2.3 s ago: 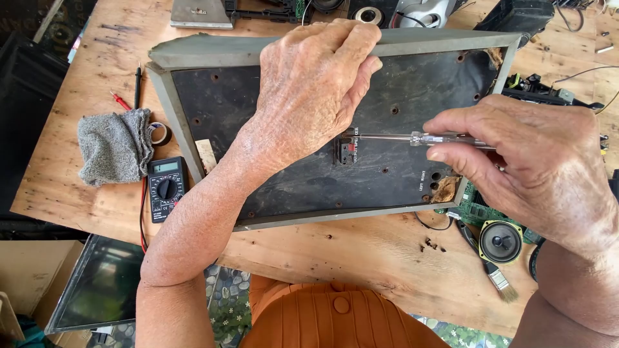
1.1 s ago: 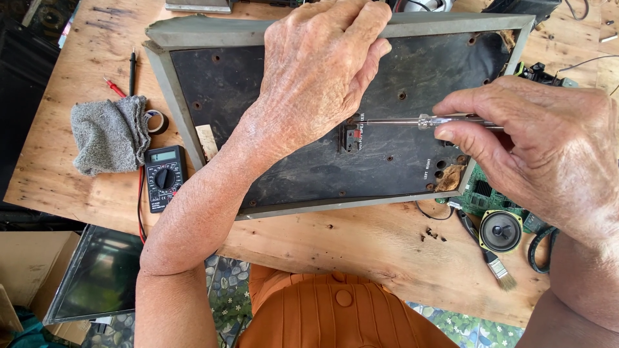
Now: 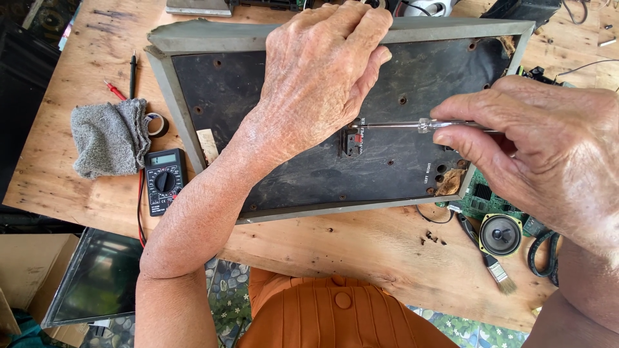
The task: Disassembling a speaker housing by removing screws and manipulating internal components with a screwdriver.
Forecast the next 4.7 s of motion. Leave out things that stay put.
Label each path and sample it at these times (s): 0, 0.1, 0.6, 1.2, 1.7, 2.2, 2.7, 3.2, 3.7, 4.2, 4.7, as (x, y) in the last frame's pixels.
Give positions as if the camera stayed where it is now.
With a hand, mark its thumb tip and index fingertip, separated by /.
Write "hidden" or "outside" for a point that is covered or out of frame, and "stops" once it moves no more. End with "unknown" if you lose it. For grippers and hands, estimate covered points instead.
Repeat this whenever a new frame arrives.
gray speaker cabinet with black back panel: (335, 122) (335, 122) (329, 120) (324, 96) (322, 102) (326, 105) (327, 105) (326, 102) (326, 112) (329, 114) (334, 113)
clear-handled screwdriver: (426, 126) (424, 126) hidden hidden hidden hidden hidden hidden hidden (405, 80) (413, 81)
left hand: (380, 47)/(378, 26) (379, 47)/(376, 27) (372, 46)/(389, 2) (352, 7)/(330, 5) (362, 20)/outside (361, 28)/outside (367, 31)/outside (365, 19)/outside (347, 55)/(332, 41) (346, 63)/outside (402, 92)/(400, 39)
right hand: (430, 129)/(437, 109) (430, 124)/(435, 110) (403, 124)/(437, 134) (383, 80)/(387, 98) (363, 59)/(369, 75) (358, 55)/(347, 77) (385, 163)/(341, 143) (483, 105)/(421, 96) outside outside/(470, 29) outside/(515, 31)

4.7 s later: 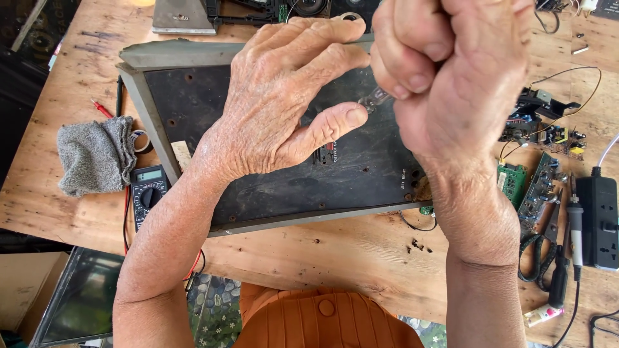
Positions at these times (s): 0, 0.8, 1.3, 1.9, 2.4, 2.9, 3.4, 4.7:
left hand: (362, 112)/(363, 61) (374, 131)/(360, 102) (378, 133)/(355, 106) (373, 126)/(353, 111) (370, 123)/(363, 101) (382, 117)/(371, 80) (376, 112)/(338, 103) (338, 123)/(328, 119)
right hand: outside/(457, 57) outside/(468, 47) outside/(469, 43) outside/(453, 49) outside/(368, 11) outside/(420, 45) outside/(409, 28) (344, 84)/(311, 121)

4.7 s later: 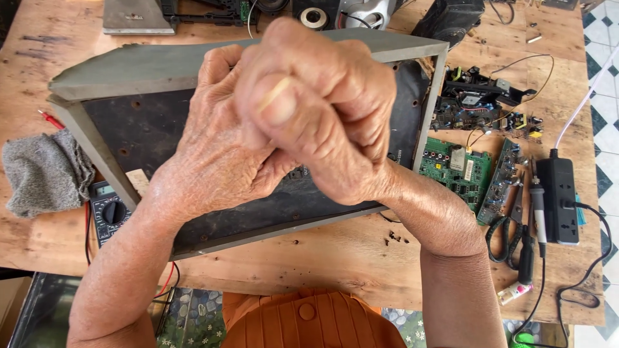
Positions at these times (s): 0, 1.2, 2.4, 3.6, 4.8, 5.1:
clear-handled screwdriver: hidden hidden hidden (333, 158) (338, 143) (356, 138)
left hand: (301, 125)/(289, 121) (303, 110)/(305, 92) (294, 108)/(322, 85) (283, 78)/(301, 47) (263, 68)/(286, 34) (259, 69)/(286, 38)
right hand: (269, 94)/(254, 131) (288, 105)/(245, 124) (363, 145)/(329, 138) (339, 165)/(391, 178) (350, 142)/(396, 160) (368, 140)/(401, 152)

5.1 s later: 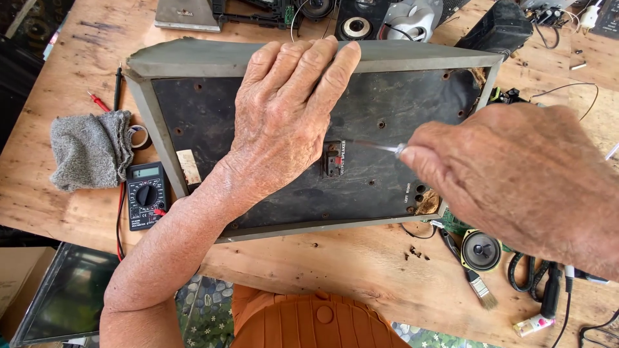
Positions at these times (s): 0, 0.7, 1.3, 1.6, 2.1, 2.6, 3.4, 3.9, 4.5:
clear-handled screwdriver: (400, 150) (396, 158) (399, 151) (401, 150) (398, 148) (382, 139) hidden hidden (367, 145)
left hand: (322, 74)/(353, 47) (303, 75)/(338, 38) (324, 79)/(329, 41) (323, 77)/(328, 43) (319, 73)/(330, 42) (325, 71)/(332, 41) (316, 52)/(325, 4) (315, 68)/(319, 35) (320, 66)/(323, 37)
right hand: (414, 153)/(445, 168) (412, 163)/(449, 177) (412, 149)/(445, 166) (417, 146)/(441, 163) (413, 145)/(456, 170) (414, 147)/(439, 163) (368, 163)/(383, 188) (406, 130)/(413, 188) (451, 146)/(426, 172)

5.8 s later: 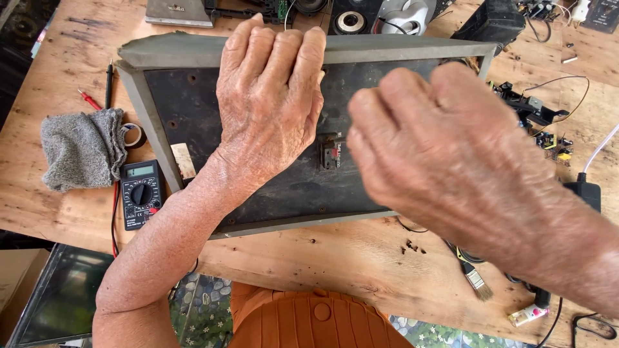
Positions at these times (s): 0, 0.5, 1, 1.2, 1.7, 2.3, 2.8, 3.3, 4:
left hand: (320, 69)/(317, 32) (310, 73)/(318, 41) (312, 73)/(317, 43) (309, 73)/(317, 43) (316, 68)/(318, 38) (304, 53)/(314, 25) (295, 50)/(314, 15) (301, 47)/(314, 16) (308, 54)/(312, 24)
right hand: (386, 101)/(411, 144) (383, 144)/(421, 144) (377, 145)/(421, 142) (375, 145)/(417, 138) (378, 129)/(422, 150) (390, 98)/(394, 144) (349, 119)/(373, 164) (365, 136)/(347, 155) (331, 135)/(401, 165)

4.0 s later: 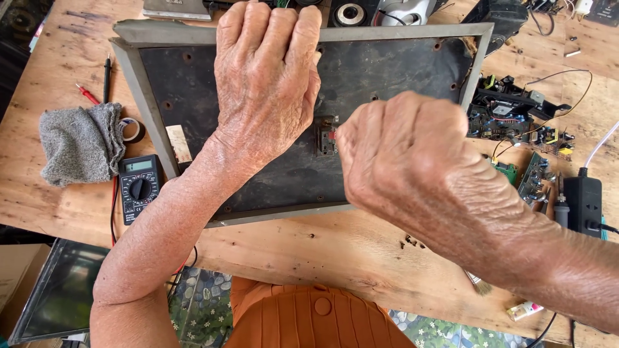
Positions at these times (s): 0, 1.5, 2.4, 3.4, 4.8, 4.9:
left hand: (306, 43)/(311, 12) (310, 56)/(313, 18) (311, 57)/(313, 22) (309, 60)/(313, 24) (309, 67)/(319, 34) (308, 64)/(316, 32)
right hand: (330, 127)/(401, 157) (338, 140)/(352, 141) (431, 115)/(418, 136) (379, 148)/(388, 149) (410, 101)/(423, 158) (383, 124)/(410, 171)

